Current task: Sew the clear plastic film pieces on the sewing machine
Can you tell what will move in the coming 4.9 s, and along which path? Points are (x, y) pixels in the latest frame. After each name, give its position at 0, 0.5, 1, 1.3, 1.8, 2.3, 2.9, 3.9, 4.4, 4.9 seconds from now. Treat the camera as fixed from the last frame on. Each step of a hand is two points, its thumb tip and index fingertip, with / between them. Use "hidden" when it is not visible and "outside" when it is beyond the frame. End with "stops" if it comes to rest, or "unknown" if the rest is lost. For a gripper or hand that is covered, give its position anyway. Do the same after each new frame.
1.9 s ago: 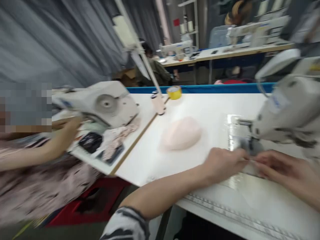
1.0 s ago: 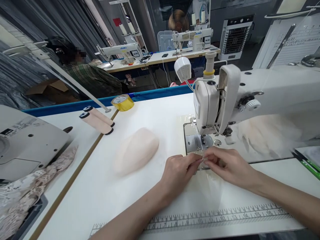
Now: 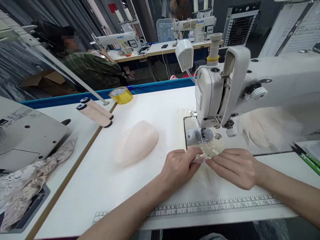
clear film piece: (204, 167) (212, 180) (211, 165) (211, 160) (209, 159) (209, 161) (209, 158) (208, 149) (209, 148) (209, 145)
left hand: (200, 157)/(201, 154) (211, 174)/(211, 178) (201, 158)/(207, 156) (207, 165)/(207, 155) (205, 162)/(208, 153) (205, 162)/(207, 153) (206, 161)/(207, 153) (204, 156)/(207, 146) (207, 154)/(208, 142) (207, 155)/(208, 141)
right hand: (215, 164)/(208, 167) (214, 169)/(217, 177) (207, 147)/(208, 152) (210, 146)/(206, 143) (207, 146)/(201, 135) (209, 148)/(203, 138) (215, 142)/(209, 136) (220, 145)/(208, 140) (221, 144)/(207, 143) (222, 143)/(210, 140)

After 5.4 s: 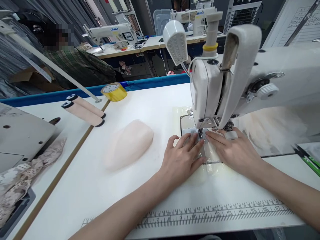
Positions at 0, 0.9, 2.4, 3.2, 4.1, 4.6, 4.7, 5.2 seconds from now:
left hand: (205, 156)/(205, 140) (189, 148)/(201, 150) (201, 155)/(206, 145) (198, 159)/(206, 148) (197, 151)/(204, 143) (196, 146)/(202, 139) (196, 146)/(202, 139) (195, 144)/(201, 137)
right hand: (220, 142)/(207, 135) (218, 149)/(212, 151) (213, 147)/(207, 149) (215, 147)/(207, 151) (216, 143)/(206, 146) (216, 140)/(206, 142) (217, 140)/(206, 141) (215, 140)/(205, 139)

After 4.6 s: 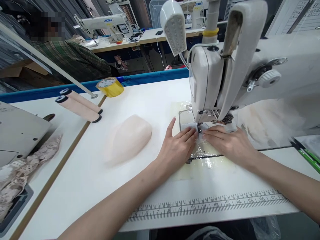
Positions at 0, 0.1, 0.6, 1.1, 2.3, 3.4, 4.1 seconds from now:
left hand: (195, 141)/(201, 134) (195, 140)/(201, 133) (194, 139)/(200, 131) (201, 147)/(197, 129) (203, 152)/(201, 138) (202, 159)/(202, 152) (199, 154)/(201, 141)
right hand: (215, 135)/(205, 136) (215, 134)/(205, 135) (214, 134)/(204, 134) (216, 135)/(204, 132) (216, 137)/(206, 133) (218, 146)/(209, 149) (214, 147)/(207, 149)

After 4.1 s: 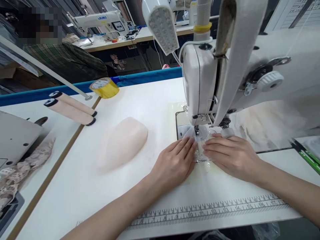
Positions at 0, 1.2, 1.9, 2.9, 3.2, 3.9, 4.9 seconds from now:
clear film piece: (199, 141) (198, 138) (196, 136) (202, 150) (197, 156) (197, 150) (195, 157)
left hand: (196, 158)/(198, 145) (194, 154)/(200, 144) (198, 155)/(198, 142) (209, 171)/(212, 157) (196, 165)/(192, 150) (202, 157)/(195, 151) (198, 153)/(203, 153)
right hand: (211, 151)/(204, 153) (207, 149)/(201, 147) (206, 146)/(202, 144) (212, 138)/(211, 138) (213, 139)/(210, 141) (203, 163)/(201, 159) (202, 155)/(203, 149)

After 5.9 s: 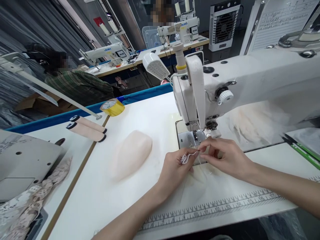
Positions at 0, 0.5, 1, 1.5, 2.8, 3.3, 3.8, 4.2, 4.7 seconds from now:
clear film piece: (193, 158) (195, 160) (193, 159) (193, 161) (194, 165) (196, 168) (195, 150) (194, 150) (195, 146)
left hand: (196, 153)/(200, 153) (193, 155)/(198, 152) (192, 155)/(197, 153) (193, 156)/(194, 159) (195, 157)/(195, 161) (197, 163)/(200, 166) (199, 158)/(193, 138) (202, 166)/(205, 153) (200, 162)/(203, 150)
right hand: (202, 156)/(198, 152) (203, 152)/(202, 153) (202, 154)/(199, 152) (202, 156)/(198, 156) (203, 158)/(201, 159) (211, 163)/(206, 165) (203, 148)/(205, 151) (201, 144)/(204, 149) (209, 148)/(201, 148)

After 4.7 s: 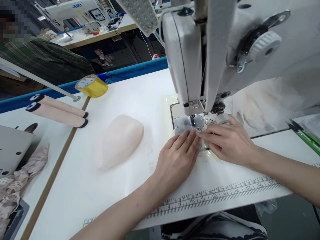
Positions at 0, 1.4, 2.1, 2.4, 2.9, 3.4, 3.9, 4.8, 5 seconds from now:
clear film piece: (193, 133) (195, 129) (192, 130) (191, 130) (191, 130) (189, 130) (189, 126) stops
left hand: (198, 150)/(201, 138) (196, 141)/(198, 129) (203, 161)/(196, 149) (185, 143)/(192, 144) (186, 137)/(190, 143) (183, 143)/(198, 135) (192, 148)/(199, 137) (192, 144)/(196, 133) (191, 143)/(196, 132)
right hand: (208, 135)/(199, 135) (209, 131)/(203, 131) (206, 133)/(201, 137) (203, 131)/(200, 134) (203, 123)/(199, 125) (204, 135)/(202, 140) (208, 136)/(199, 140) (200, 136)/(196, 128) (201, 135)/(196, 128)

